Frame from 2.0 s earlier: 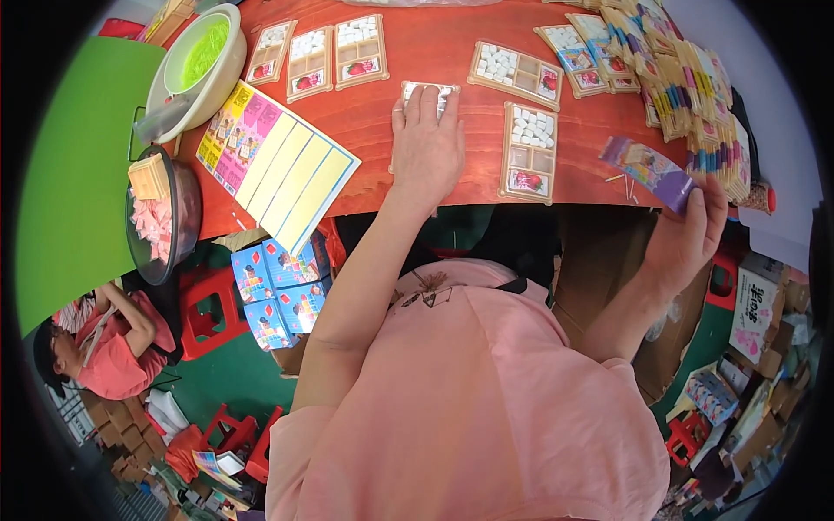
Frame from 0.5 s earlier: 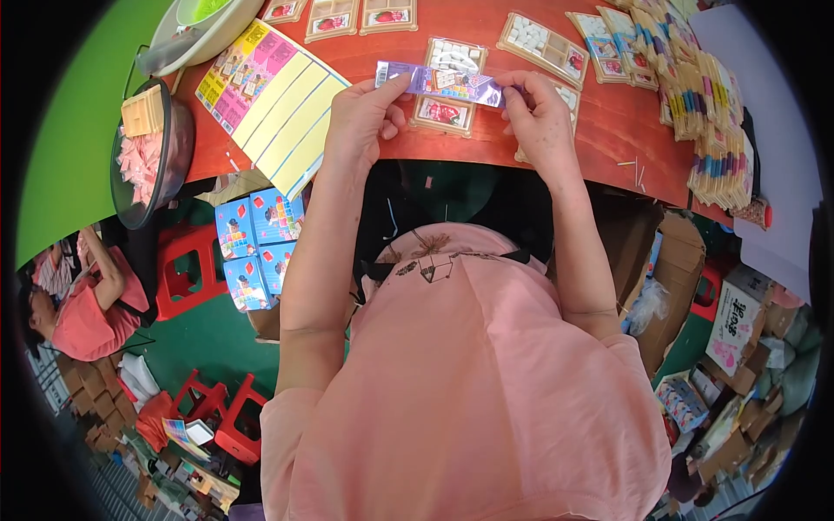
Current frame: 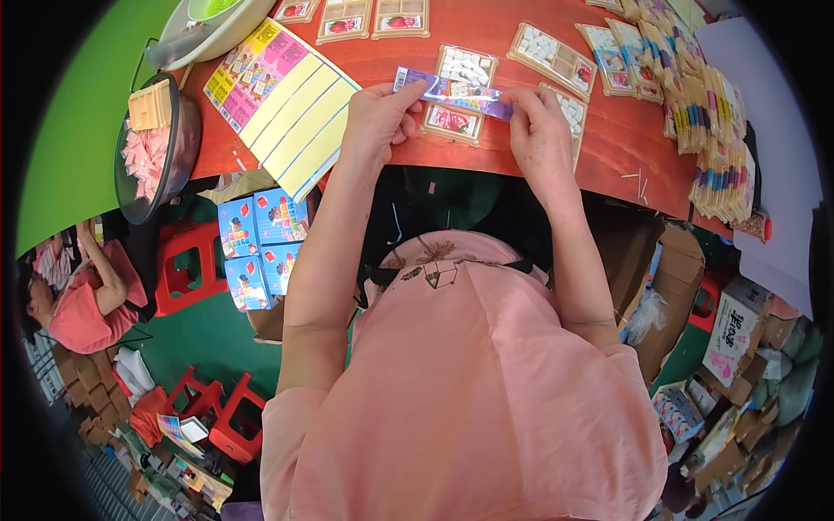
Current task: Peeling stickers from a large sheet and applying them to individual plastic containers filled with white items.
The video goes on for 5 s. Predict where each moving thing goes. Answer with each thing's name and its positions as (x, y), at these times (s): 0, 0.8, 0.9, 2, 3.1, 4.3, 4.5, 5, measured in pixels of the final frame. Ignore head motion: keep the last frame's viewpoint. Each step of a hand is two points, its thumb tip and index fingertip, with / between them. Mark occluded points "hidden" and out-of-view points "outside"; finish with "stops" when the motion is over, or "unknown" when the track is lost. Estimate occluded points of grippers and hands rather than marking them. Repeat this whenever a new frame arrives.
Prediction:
purple sticker label: (453, 94) (458, 93) (458, 93) (440, 176) (454, 220) (457, 210) (463, 226) (464, 217)
plastic container of white candies: (460, 94) (460, 94) (460, 94) (444, 164) (482, 247) (455, 230) (456, 238) (465, 230)
left hand: (420, 81)/(417, 101) (430, 84)/(422, 103) (431, 85)/(423, 103) (420, 185)/(413, 161) (431, 214)/(433, 227) (422, 193)/(416, 183) (446, 220)/(445, 207) (433, 239)/(439, 224)
right hand: (519, 105)/(508, 95) (511, 116)/(493, 97) (510, 117)/(492, 98) (469, 163)/(469, 154) (483, 259)/(472, 235) (476, 247)/(457, 227) (467, 252)/(454, 237) (468, 239)/(471, 227)

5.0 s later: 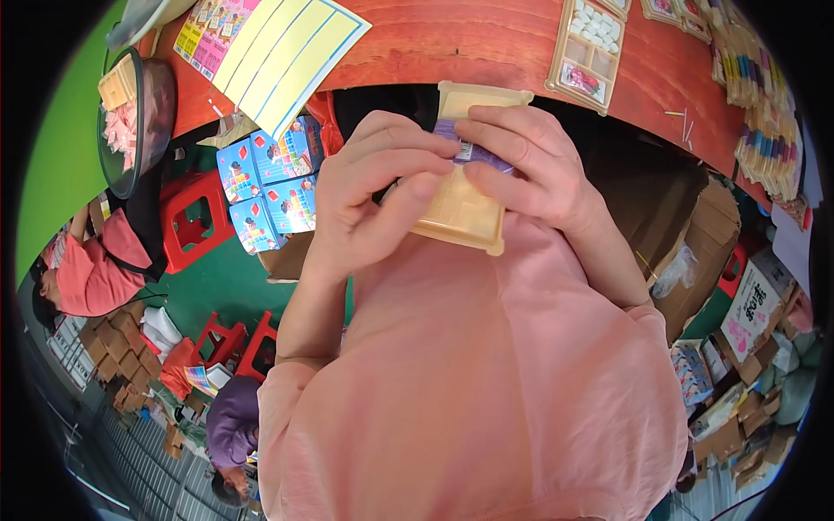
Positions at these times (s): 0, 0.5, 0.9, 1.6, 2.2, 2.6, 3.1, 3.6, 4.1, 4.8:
purple sticker label: (469, 148) (511, 15) hidden hidden hidden hidden hidden hidden hidden hidden
plastic container of white candies: (469, 167) outside hidden hidden hidden hidden hidden hidden hidden hidden
plastic container of white candies: (588, 53) (588, 53) (588, 53) (573, 40) (554, 29) stops
large sticker sheet: (268, 47) (268, 47) (268, 47) (268, 47) (262, 38) (309, 64) (323, 63) (309, 59) stops
pink sticker label: (223, 30) (223, 30) (223, 30) (223, 30) (223, 30) (223, 30) (223, 30) (278, 34) stops
left hand: (425, 179)/(435, 158) (471, 24)/(454, 2) (515, 39)/(512, 20) (581, 99)/(585, 54) (234, 116)/(236, 113) (246, 108)/(258, 104) (258, 98)/(262, 90) (255, 98)/(256, 96) (257, 99)/(257, 97) (264, 107)/(260, 104)
right hand: (478, 174)/(478, 162) (496, 43)/outside unknown

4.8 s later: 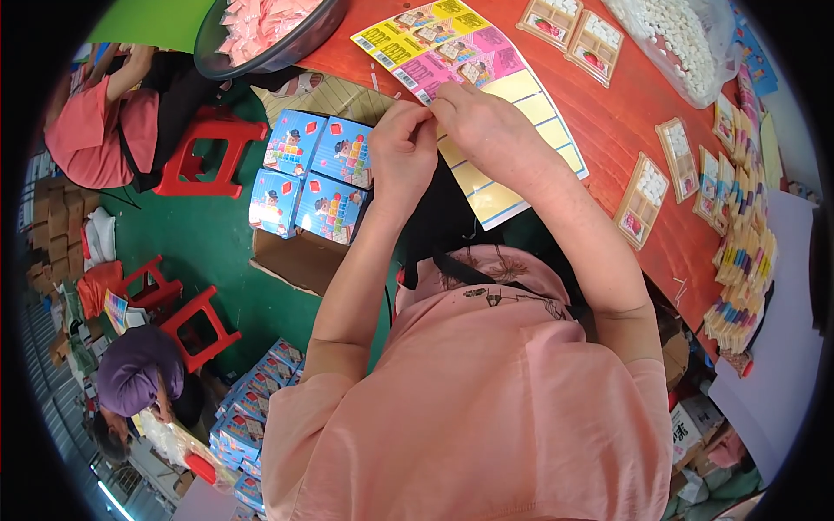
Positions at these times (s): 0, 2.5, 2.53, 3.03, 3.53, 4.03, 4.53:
large sticker sheet: (477, 107) (432, 56) stops
pink sticker label: (472, 70) (718, 189) (711, 194) (628, 232) (703, 262) (647, 217) (648, 216)
left hand: (432, 118)/(432, 114) (462, 43)/(448, 59) (498, 60)/(489, 85) (616, 152)/(626, 201) (658, 209)/(646, 198) (658, 202)/(656, 217) (658, 183)/(663, 210)
right hand: (453, 124)/(441, 110) (751, 240)/(750, 224) (747, 246)/(745, 232) (678, 283)/(676, 275) (715, 291)/(726, 292) (700, 261)/(711, 244) (683, 248)/(676, 222)

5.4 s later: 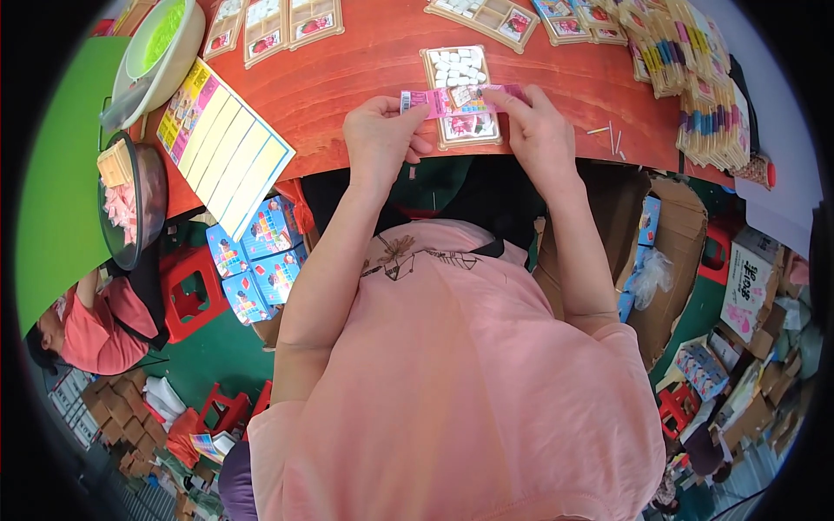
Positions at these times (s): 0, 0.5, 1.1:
plastic container of white candies: (461, 96) (433, 148) (451, 159)
pink sticker label: (461, 99) (435, 153) (447, 177)
left hand: (426, 104)/(418, 113) (417, 164)/(402, 161) (433, 187)/(405, 172)
right hand: (516, 110)/(492, 91) (488, 159)/(462, 142) (471, 167)/(462, 151)

